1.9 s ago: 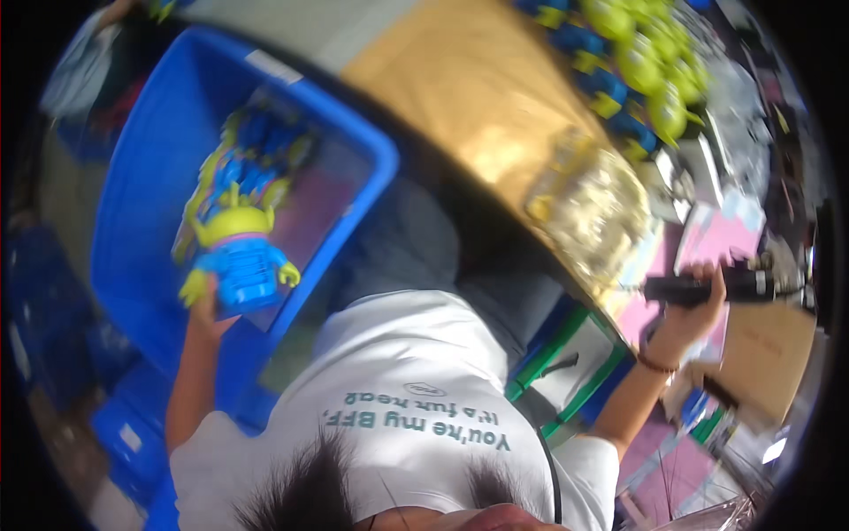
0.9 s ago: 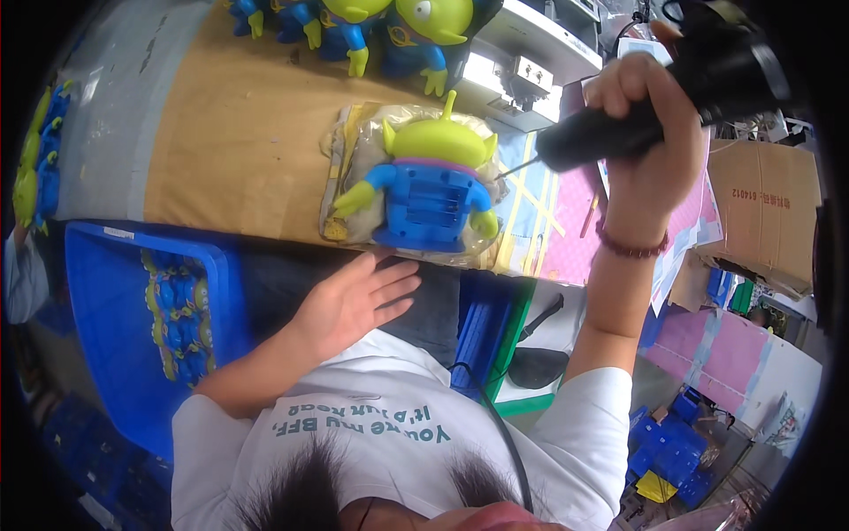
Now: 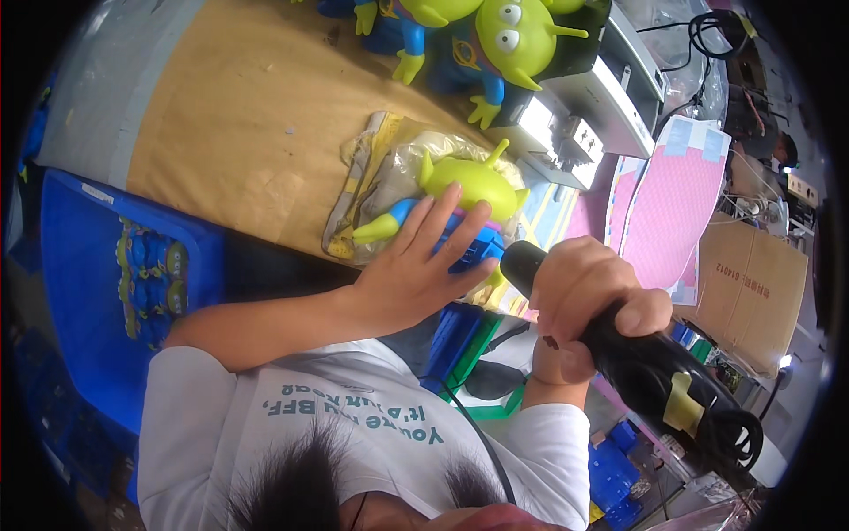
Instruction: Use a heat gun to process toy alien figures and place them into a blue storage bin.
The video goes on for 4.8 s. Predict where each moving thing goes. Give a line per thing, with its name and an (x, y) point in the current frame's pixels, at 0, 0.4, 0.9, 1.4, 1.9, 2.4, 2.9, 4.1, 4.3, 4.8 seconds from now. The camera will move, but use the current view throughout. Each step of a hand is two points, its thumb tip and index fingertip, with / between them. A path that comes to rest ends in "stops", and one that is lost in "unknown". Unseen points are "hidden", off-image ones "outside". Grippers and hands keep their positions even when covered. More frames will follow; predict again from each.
black electric screwdriver: (626, 348) (629, 344) (695, 330) (705, 152) (663, 322) (575, 311) (578, 293) (709, 212) (678, 332) (613, 423)
left hand: (459, 279)/(489, 258) (460, 280)/(486, 256) (438, 287)/(474, 255) (390, 224)/(390, 178) (398, 228)/(404, 187) (396, 233)/(403, 190) (409, 279)/(398, 193) (393, 262)/(394, 197) stops
right hand: (553, 356)/(629, 324) (556, 354)/(626, 320) (672, 299)/(724, 268) (694, 123)/(701, 90) (637, 302)/(721, 168) (501, 333)/(605, 251) (520, 337)/(599, 241) (694, 189)/(697, 145) (647, 308)/(668, 250) (536, 407)/(611, 380)

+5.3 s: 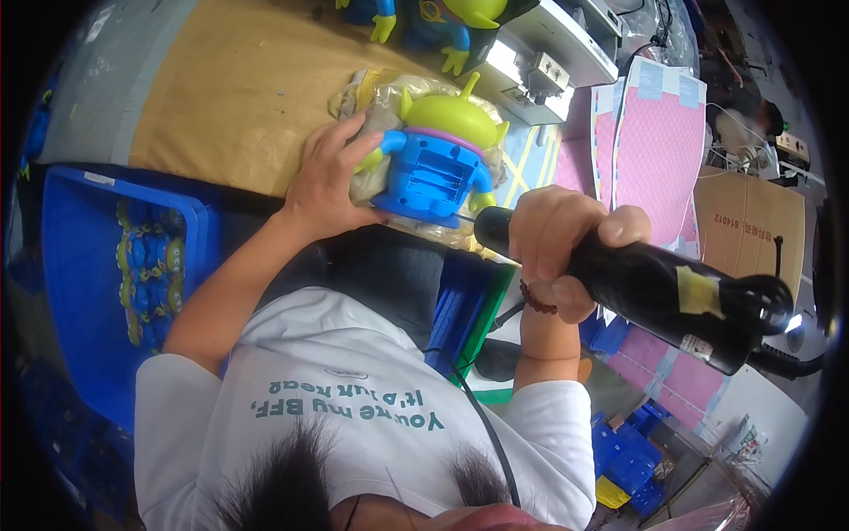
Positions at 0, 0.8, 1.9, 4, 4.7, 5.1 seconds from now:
black electric screwdriver: (630, 279) (691, 81) (591, 209) (635, 185) (624, 176) (614, 195)
green and blue alien toy: (148, 214) (148, 214) (148, 214) (148, 214) (178, 209) (178, 215)
right hand: (546, 292)/(614, 229) (672, 42)/(681, 37) (466, 210)/(509, 116) (644, 148)/(641, 160) (629, 142)/(627, 152) (621, 165)/(617, 162)

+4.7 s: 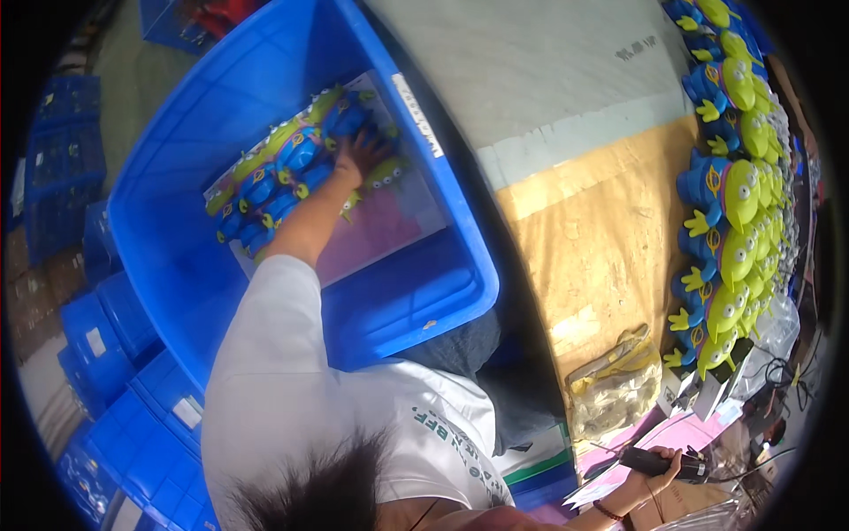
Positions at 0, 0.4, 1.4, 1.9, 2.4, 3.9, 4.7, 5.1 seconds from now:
black electric screwdriver: (666, 465) (655, 468) (730, 446) (696, 494) (677, 501) (734, 435) (696, 485) (688, 484)
green and blue alien toy: (371, 159) (376, 173) (628, 410) (630, 414) (634, 412) stops
left hand: (371, 169)/(388, 147) (363, 185)/(388, 164) (623, 422)/(622, 415) (570, 453)/(595, 460) (596, 430)/(620, 436) (616, 408)/(639, 373) (616, 402)/(636, 387) (610, 401)/(635, 386)
right hand: (682, 454)/(677, 456) (670, 460)/(669, 455) (732, 428)/(731, 424) (699, 488)/(724, 466) (666, 483)/(688, 478) (737, 423)/(748, 418) (689, 471)/(719, 457) (667, 480)/(699, 471)

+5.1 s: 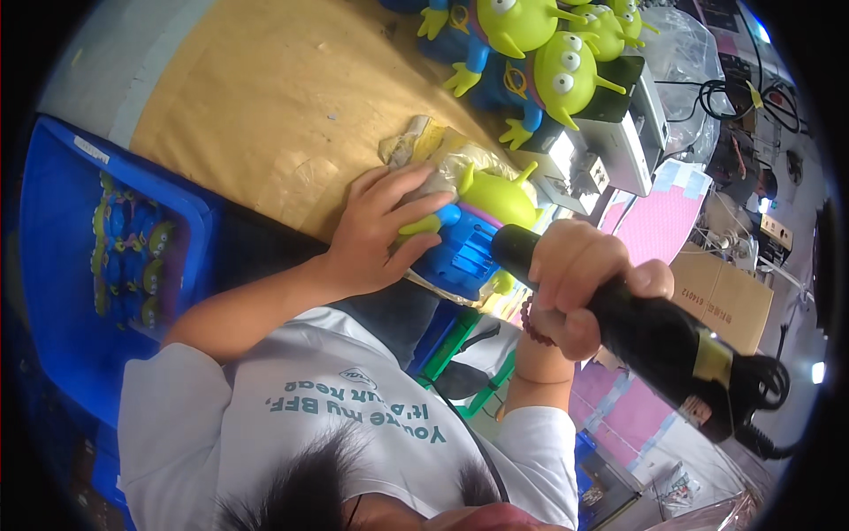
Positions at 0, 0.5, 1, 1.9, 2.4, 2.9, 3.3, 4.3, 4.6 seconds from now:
black electric screwdriver: (630, 319) (628, 306) (685, 339) (677, 338) (625, 397) (621, 409) (675, 359) (642, 389) (608, 407)
left hand: (425, 236)/(447, 196) (425, 242)/(446, 200) (413, 266)/(433, 199) (409, 260)/(427, 207) (413, 260)/(430, 208) (411, 259)/(432, 211) (411, 259)/(432, 208) (416, 262)/(438, 210) (417, 266)/(438, 213)
right hand: (564, 328)/(642, 279) (577, 339)/(638, 275) (605, 310)/(665, 266) (653, 324)/(667, 287) (560, 379)/(614, 361) (555, 404)/(616, 372) (656, 345)/(694, 311) (580, 363)/(657, 302) (511, 389)/(586, 350)

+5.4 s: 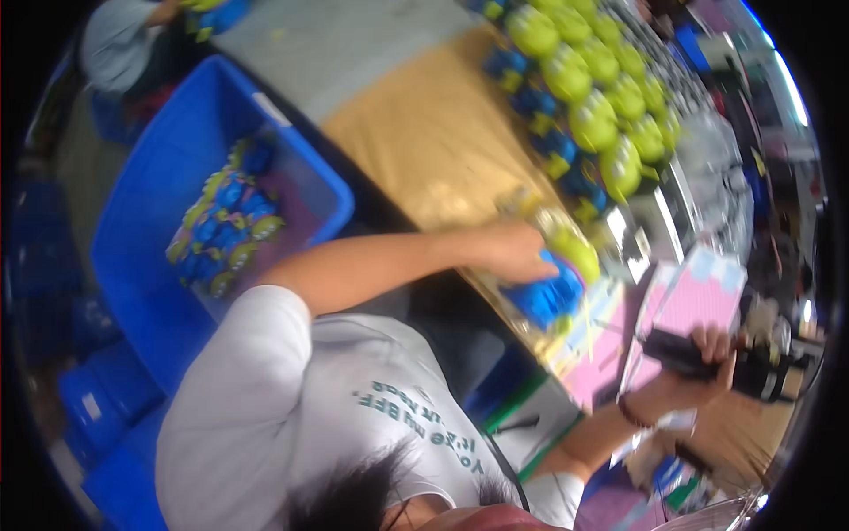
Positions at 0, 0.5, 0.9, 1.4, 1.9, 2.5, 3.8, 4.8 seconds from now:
black electric screwdriver: (723, 364) (671, 347) (671, 332) (662, 316) (649, 326) (688, 343) (689, 318) (675, 328)
green and blue alien toy: (552, 276) (282, 1) outside hidden hidden hidden hidden hidden
green and blue alien toy: (257, 212) (257, 212) (257, 212) (259, 211) (278, 210) (430, 199) (548, 274) (550, 274)
left hand: (543, 276)/(521, 262) (259, 25)/(262, 28) (253, 4)/(243, 8) (257, 206)/(231, 212) (294, 207)/(258, 192) (426, 241)/(385, 180) (538, 313)/(575, 310) (544, 317)/(571, 309)
right hand: (731, 362)/(740, 340) (687, 334)/(685, 327) (687, 315)/(682, 313) (672, 297)/(668, 295) (661, 305)/(658, 298) (688, 327)/(705, 306) (652, 291)/(664, 279) (625, 310)/(663, 295)

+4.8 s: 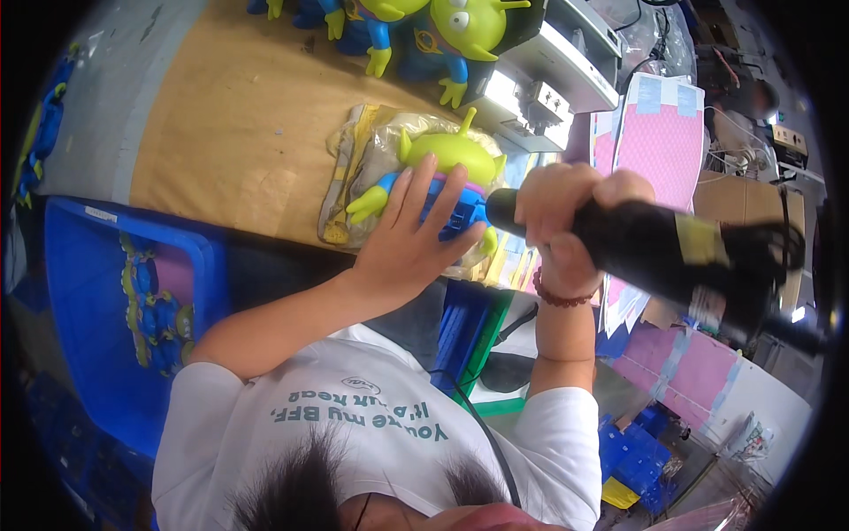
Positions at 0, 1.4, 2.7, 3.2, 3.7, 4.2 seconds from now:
black electric screwdriver: (637, 250) (603, 174) (639, 175) (651, 75) (667, 273) (621, 347)
left hand: (454, 247)/(480, 226) (381, 205)/(387, 165) (392, 246)/(362, 162) (390, 247)/(366, 175) (393, 241)/(375, 178) (398, 243)/(375, 182)
right hand: (537, 239)/(596, 197) (491, 161)/(536, 79) (495, 186)/(548, 99) (619, 53)/(615, 54) (626, 249)/(621, 235) (537, 340)/(596, 283)

